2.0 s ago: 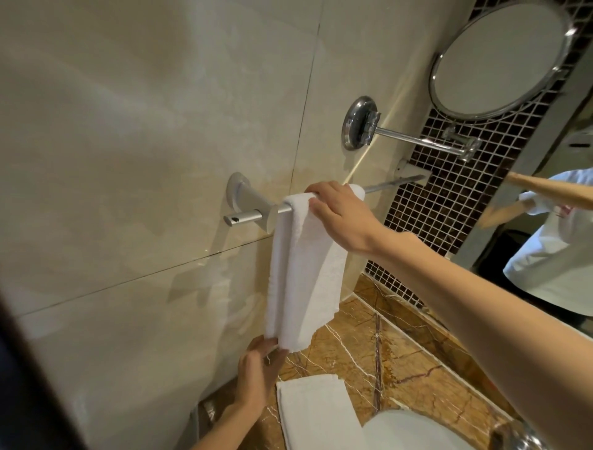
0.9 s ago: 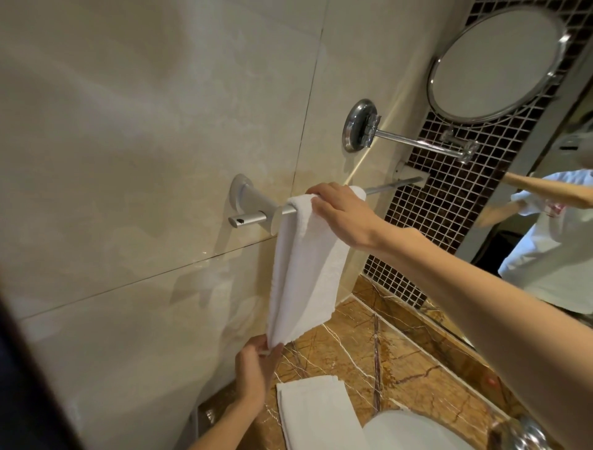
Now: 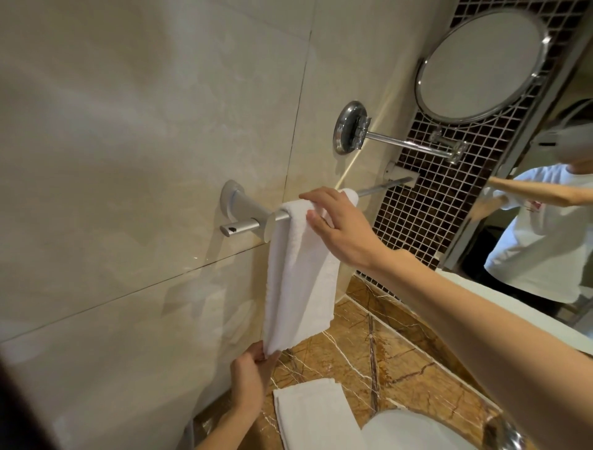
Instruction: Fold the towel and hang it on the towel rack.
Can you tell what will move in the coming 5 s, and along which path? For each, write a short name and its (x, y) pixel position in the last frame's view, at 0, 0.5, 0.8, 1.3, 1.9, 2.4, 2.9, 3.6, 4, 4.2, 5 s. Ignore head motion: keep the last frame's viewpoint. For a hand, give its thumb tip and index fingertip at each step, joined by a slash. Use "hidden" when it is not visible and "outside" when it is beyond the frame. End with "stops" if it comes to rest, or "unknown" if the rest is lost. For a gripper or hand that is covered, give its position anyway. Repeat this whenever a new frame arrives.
white hand towel: (303, 272) (302, 271) (309, 266) (306, 263) (307, 264) (303, 266) (300, 260) (299, 263) (304, 264) (305, 262) (306, 270)
left hand: (277, 353)/(276, 349) (272, 347)/(270, 349) (277, 354)/(272, 350) (276, 351)/(266, 343) (279, 342)/(274, 348) (283, 350)/(277, 355) (287, 353)/(281, 357) (284, 346)/(275, 352) (292, 339)/(258, 325) (300, 343)/(263, 314) (289, 358)/(266, 333)
right hand: (309, 207)/(300, 195) (325, 186)/(318, 174) (328, 304)/(332, 280) (317, 320)/(330, 307) (333, 325)/(332, 331) (326, 323)/(328, 314) (322, 311)/(317, 309) (317, 316)/(312, 311) (345, 295)/(342, 286) (352, 254)/(351, 243) (291, 186)/(308, 211)

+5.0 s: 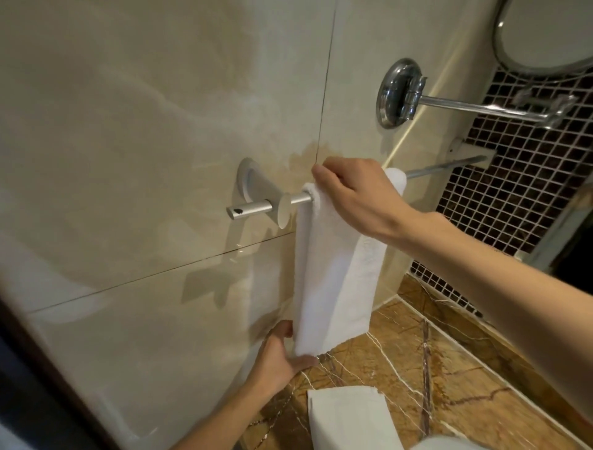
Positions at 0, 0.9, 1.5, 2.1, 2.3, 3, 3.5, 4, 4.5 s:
white hand towel: (340, 264) (338, 265) (338, 264) (343, 262) (350, 258) (395, 235) (428, 223) (437, 216) (428, 221)
left hand: (321, 360)/(298, 330) (309, 353)/(305, 353) (308, 349)/(298, 361) (315, 343)/(313, 343) (320, 339)/(315, 341) (367, 310)/(361, 317) (394, 293)/(388, 298) (401, 285)/(392, 290) (397, 290)/(391, 292)
right hand: (317, 163)/(338, 194) (313, 163)/(336, 193) (331, 170)/(330, 188) (340, 170)/(343, 190) (350, 168)/(350, 186) (416, 159)/(413, 177) (455, 154)/(450, 173) (463, 153)/(459, 171) (455, 154)/(445, 168)

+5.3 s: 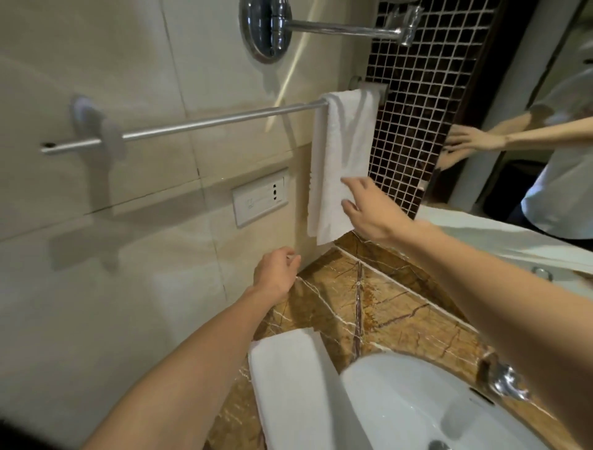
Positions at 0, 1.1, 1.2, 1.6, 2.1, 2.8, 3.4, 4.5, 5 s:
white hand towel: (304, 397) (304, 397) (304, 397) outside outside outside (349, 389) (328, 325) (301, 324)
left hand: (298, 254)/(292, 250) outside outside outside outside outside (373, 405)/(412, 380) unknown
right hand: (342, 199)/(343, 175) outside outside outside outside outside (438, 447)/(365, 437) (541, 200)/(493, 212) (508, 225)/(487, 262)

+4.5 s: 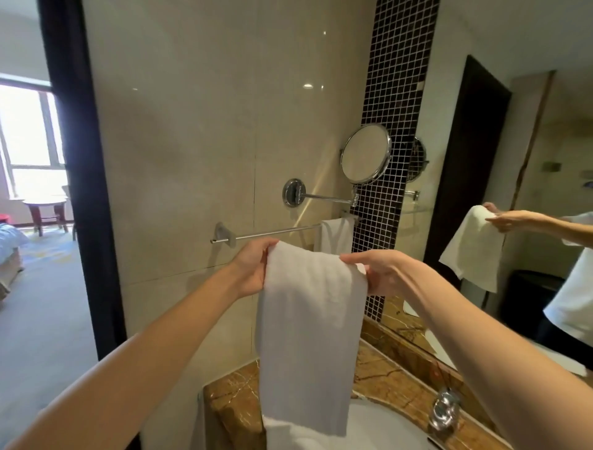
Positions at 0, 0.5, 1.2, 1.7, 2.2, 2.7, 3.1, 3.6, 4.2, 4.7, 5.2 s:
white hand towel: (309, 339) (293, 337) (306, 335) (327, 323) (325, 328) (297, 325) (323, 316) (337, 309) (345, 302) (312, 317) (300, 317)
left hand: (282, 245)/(296, 253) (291, 244)/(295, 247) (280, 246)/(283, 249) (284, 257)/(289, 262) (289, 248)/(288, 251) (287, 237)/(292, 234) (287, 240)/(281, 235) (280, 252)/(291, 240) (280, 239)/(280, 237) (284, 221)/(289, 204) (285, 219)/(277, 197)
right hand: (335, 262)/(343, 269) (338, 270)/(344, 285) (349, 256)/(342, 257) (343, 235)/(338, 241) (351, 230)/(349, 242) (327, 242)/(333, 259) (342, 217)/(350, 230) (352, 207)/(345, 215) (362, 204)/(360, 212) (343, 225)/(343, 236) (348, 227)/(348, 220)

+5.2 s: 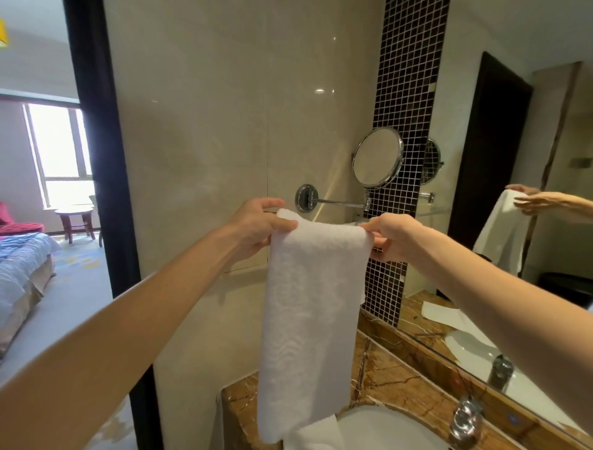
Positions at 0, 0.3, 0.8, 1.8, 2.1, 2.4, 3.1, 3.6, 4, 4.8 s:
white hand towel: (312, 322) (309, 311) (289, 289) (287, 187) (282, 179) (281, 171) (273, 185) (277, 192) (279, 197) (277, 201)
left hand: (296, 226)/(288, 205) (284, 222)/(282, 207) (260, 202)/(253, 182) (254, 121)/(256, 109) (249, 112)/(250, 101) (243, 99)/(244, 85) (244, 118)/(245, 102) (249, 129)/(245, 115) (258, 129)/(253, 118) (250, 148)/(250, 131)
right hand: (359, 233)/(359, 225) (352, 222)/(345, 203) (332, 199)/(323, 175) (311, 107)/(308, 94) (308, 102)/(305, 93) (302, 80)/(296, 78) (296, 97)/(289, 102) (303, 132)/(294, 123) (307, 139)/(299, 129) (300, 144)/(294, 134)

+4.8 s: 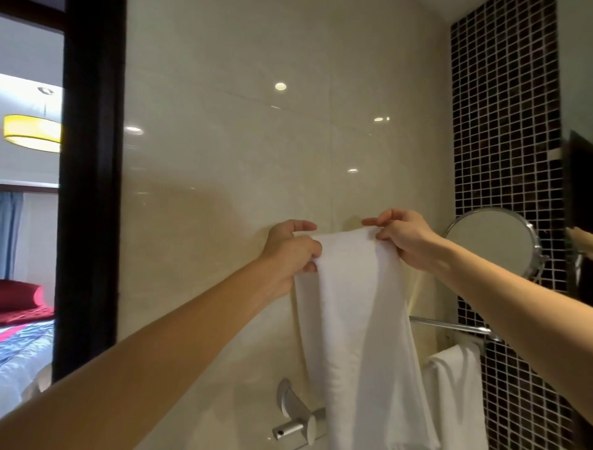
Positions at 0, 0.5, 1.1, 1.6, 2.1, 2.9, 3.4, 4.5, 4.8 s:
white hand towel: (363, 341) (368, 389) (373, 444) outside outside outside outside outside outside
left hand: (317, 254)/(318, 229) (326, 320)/(333, 289) (327, 378)/(334, 349) (321, 393)/(332, 368) (350, 403)/(346, 394) outside outside outside outside
right hand: (384, 241)/(379, 228) (388, 296)/(370, 289) (392, 354)/(380, 344) (397, 370)/(387, 364) (358, 392)/(350, 380) (346, 393)/(341, 387) (344, 387)/(345, 391) outside outside

